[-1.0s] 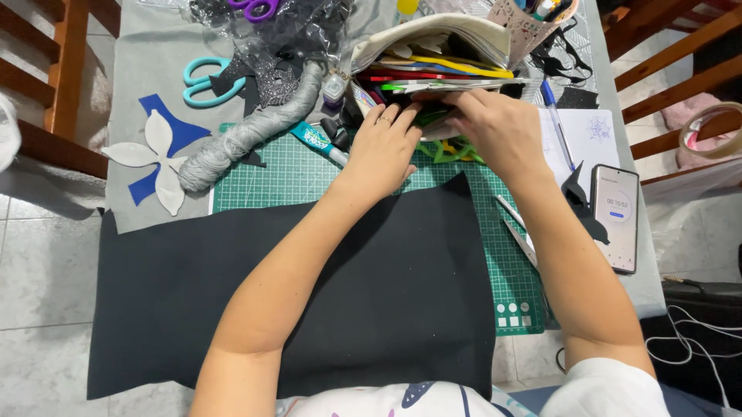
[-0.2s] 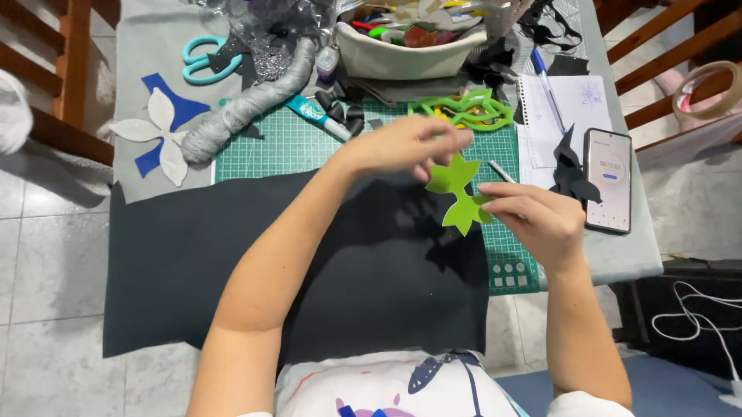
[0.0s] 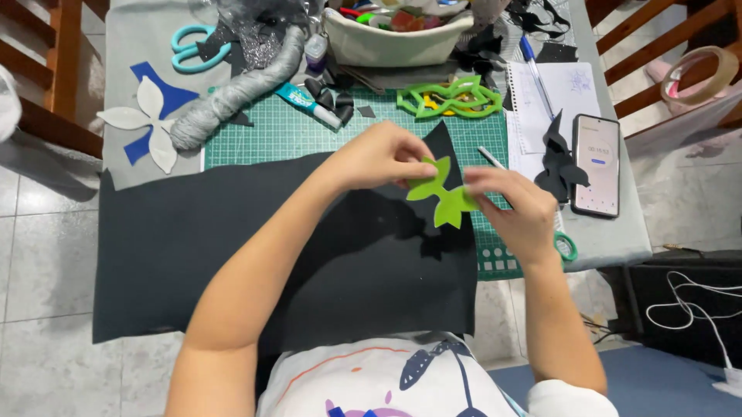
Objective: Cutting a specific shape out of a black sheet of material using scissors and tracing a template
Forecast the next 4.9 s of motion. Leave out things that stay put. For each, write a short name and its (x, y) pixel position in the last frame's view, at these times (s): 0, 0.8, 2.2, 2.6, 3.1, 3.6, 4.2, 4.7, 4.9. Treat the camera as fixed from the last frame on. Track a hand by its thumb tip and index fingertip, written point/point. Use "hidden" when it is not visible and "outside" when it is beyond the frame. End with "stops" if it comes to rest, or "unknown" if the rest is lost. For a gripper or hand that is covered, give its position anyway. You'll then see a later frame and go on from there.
green bow-shaped template: (443, 191) (432, 182) (441, 178) (437, 178) (436, 179) stops
left hand: (433, 172)/(432, 171) (416, 177)/(411, 175) (425, 171)/(418, 176) (424, 173)/(412, 161) (419, 171)/(406, 155) (418, 173)/(406, 156) (421, 178)/(409, 167) (449, 218)/(448, 185) (454, 218)/(450, 184)
right hand: (466, 188)/(466, 187) (484, 191)/(481, 173) (468, 209)/(462, 191) (463, 211)/(450, 185) (461, 211)/(448, 184) (460, 211)/(447, 184) (462, 210)/(448, 186) (457, 211)/(450, 192) (466, 207)/(459, 192)

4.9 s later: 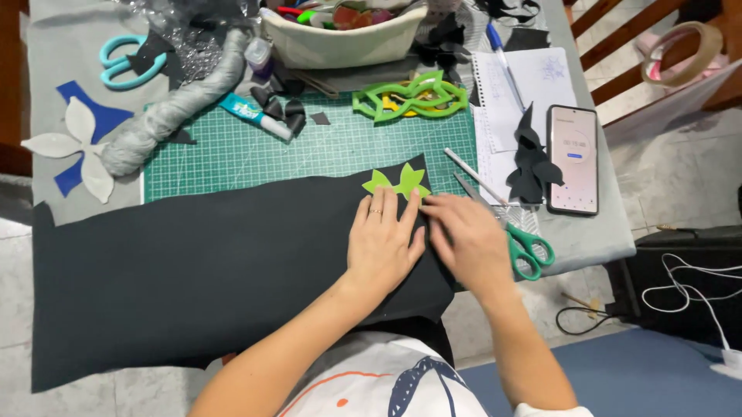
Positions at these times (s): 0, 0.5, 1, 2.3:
white pencil: (475, 176) (482, 164) (445, 158) (436, 168)
left hand: (423, 227)/(416, 191) (430, 235)/(417, 194) (438, 237)/(419, 195) (440, 239)/(417, 200)
right hand: (433, 216)/(425, 200) (479, 157)/(492, 152) (410, 164)/(426, 160) (404, 171)/(422, 170)

